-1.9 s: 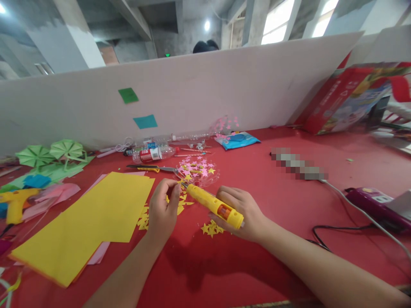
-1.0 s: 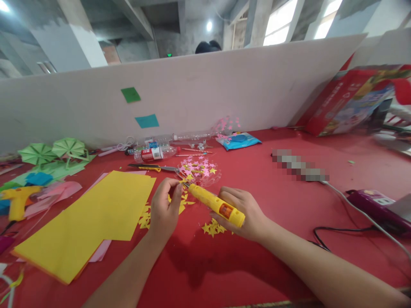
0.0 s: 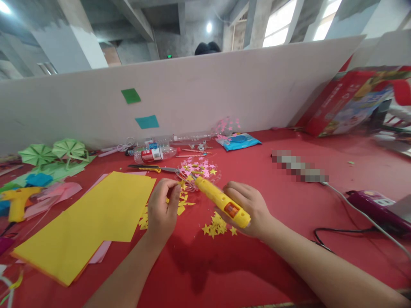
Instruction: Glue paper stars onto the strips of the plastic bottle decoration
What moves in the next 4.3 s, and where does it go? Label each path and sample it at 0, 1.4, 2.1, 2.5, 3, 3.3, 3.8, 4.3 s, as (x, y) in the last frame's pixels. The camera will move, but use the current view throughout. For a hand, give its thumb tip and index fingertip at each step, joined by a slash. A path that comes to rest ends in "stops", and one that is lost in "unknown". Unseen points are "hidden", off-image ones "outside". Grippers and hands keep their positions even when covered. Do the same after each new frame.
yellow hot glue gun: (223, 202) (238, 185) stops
yellow paper star: (183, 183) (207, 206) (197, 185) (201, 190) (202, 191) (202, 192) (201, 193) (201, 196)
left hand: (178, 186)/(180, 188) (205, 206)/(206, 214) (193, 191)/(193, 185) (195, 191)/(199, 185) (195, 192)/(198, 185) (194, 193)/(199, 187) (194, 196)/(200, 188) (195, 197)/(201, 190)
right hand: (218, 205)/(223, 205) (210, 200)/(211, 205) (202, 183)/(198, 188) (205, 187)/(202, 191) (207, 187)/(203, 191) (207, 187)/(202, 190) (207, 189)/(203, 194) (207, 193)/(203, 197)

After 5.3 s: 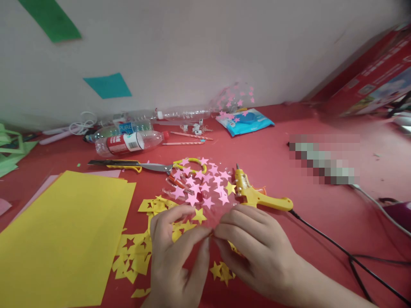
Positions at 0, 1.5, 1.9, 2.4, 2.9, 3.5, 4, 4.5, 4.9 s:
yellow paper star: (212, 234) (210, 233) (209, 231) (209, 231) (201, 226) stops
left hand: (197, 237)/(210, 230) (197, 233)/(204, 233) (199, 231)/(205, 234) (194, 231)/(208, 217) (190, 232)/(201, 215) (158, 223)/(160, 228) (160, 236)/(157, 239) (203, 264)/(210, 274) (215, 265)/(215, 272)
right hand: (222, 236)/(215, 244) (218, 235)/(215, 244) (218, 236)/(214, 243) (220, 231)/(214, 235) (220, 238)/(209, 231) (243, 228)/(225, 223) (243, 244)/(236, 247) (218, 275)/(215, 268) (225, 263)/(222, 264)

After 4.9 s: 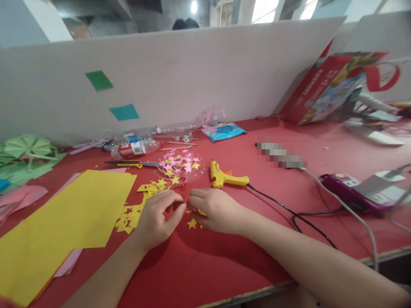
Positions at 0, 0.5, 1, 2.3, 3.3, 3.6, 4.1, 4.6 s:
yellow hot glue gun: (225, 178) (225, 178) (225, 178) (218, 177) (196, 201) stops
yellow paper star: (189, 210) (188, 207) (188, 207) (167, 200) (160, 181) stops
left hand: (181, 202)/(181, 208) (183, 207)/(184, 214) (183, 206)/(185, 215) (160, 194)/(163, 202) (156, 186)/(158, 195) stops
right hand: (193, 213)/(191, 214) (193, 210)/(192, 213) (195, 207)/(194, 207) (227, 183)/(218, 175) (189, 212)/(200, 212) (188, 210)/(202, 211) stops

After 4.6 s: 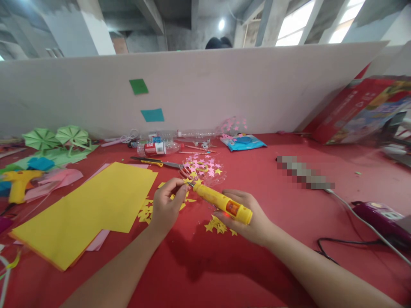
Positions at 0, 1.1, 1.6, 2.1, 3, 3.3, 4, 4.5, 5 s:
yellow hot glue gun: (223, 204) (235, 187) (239, 188) stops
yellow paper star: (187, 181) (202, 194) (209, 204) (211, 211) (211, 210) (211, 188) (197, 193) (198, 198) (198, 197)
left hand: (185, 186)/(186, 193) (198, 196)/(197, 209) (207, 205)/(201, 214) (207, 211)/(204, 216) (206, 206)/(202, 214) (186, 186)/(189, 179) (193, 187)/(194, 186) (191, 198)/(198, 192) (193, 196)/(199, 194)
right hand: (214, 212)/(227, 216) (246, 193)/(242, 188) (218, 206)/(211, 206) (219, 206)/(213, 210) (216, 204)/(216, 210) (219, 187)/(217, 194) (204, 193)/(201, 196) (204, 196)/(201, 198) (205, 197)/(202, 202)

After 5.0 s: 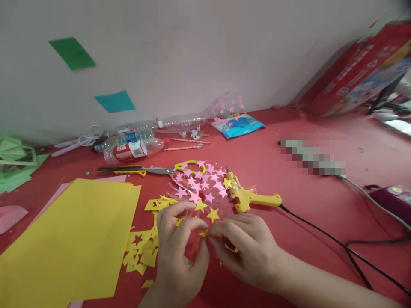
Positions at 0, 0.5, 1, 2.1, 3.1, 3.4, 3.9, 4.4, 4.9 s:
yellow paper star: (204, 234) (206, 231) (207, 227) (204, 221) (199, 222) stops
left hand: (195, 231)/(204, 229) (195, 232)/(205, 229) (196, 228)/(202, 227) (194, 224)/(201, 223) (180, 221)/(182, 211) (176, 223)/(172, 209) (168, 222)/(166, 223) (175, 232)/(170, 262) (157, 217)/(159, 228)
right hand: (215, 236)/(212, 244) (214, 233)/(211, 240) (216, 235)/(209, 237) (217, 232)/(207, 226) (220, 225)/(211, 216) (215, 235)/(202, 223) (233, 221)/(219, 207) (260, 200)/(243, 193) (227, 254)/(227, 249)

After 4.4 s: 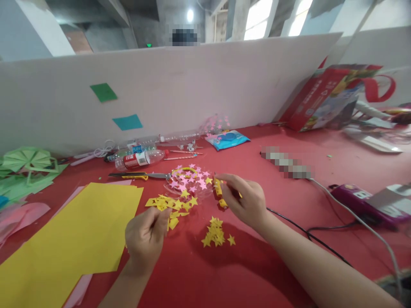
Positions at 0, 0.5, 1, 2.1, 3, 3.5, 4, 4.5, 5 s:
yellow hot glue gun: (222, 193) (222, 193) (222, 193) (222, 193) (222, 193) (226, 192) (241, 185) (232, 229) (231, 222)
yellow paper star: hidden hidden (205, 243) (212, 226) (210, 225) (207, 218) (192, 212) (179, 204) (181, 201)
left hand: (168, 208)/(164, 231) (156, 198)/(157, 208) (156, 195)/(155, 201) (211, 223)/(210, 249) (212, 227)/(209, 243) (202, 223)/(200, 242) (188, 216)/(190, 233) (175, 211)/(180, 225) (177, 210)/(180, 221)
right hand: (226, 186)/(215, 182) (210, 237)/(211, 235) (209, 246)/(214, 246) (221, 232)/(218, 235) (217, 226)/(219, 232) (239, 199)/(232, 191) (233, 192)/(238, 192) (223, 249)/(225, 239) (222, 236)/(234, 240)

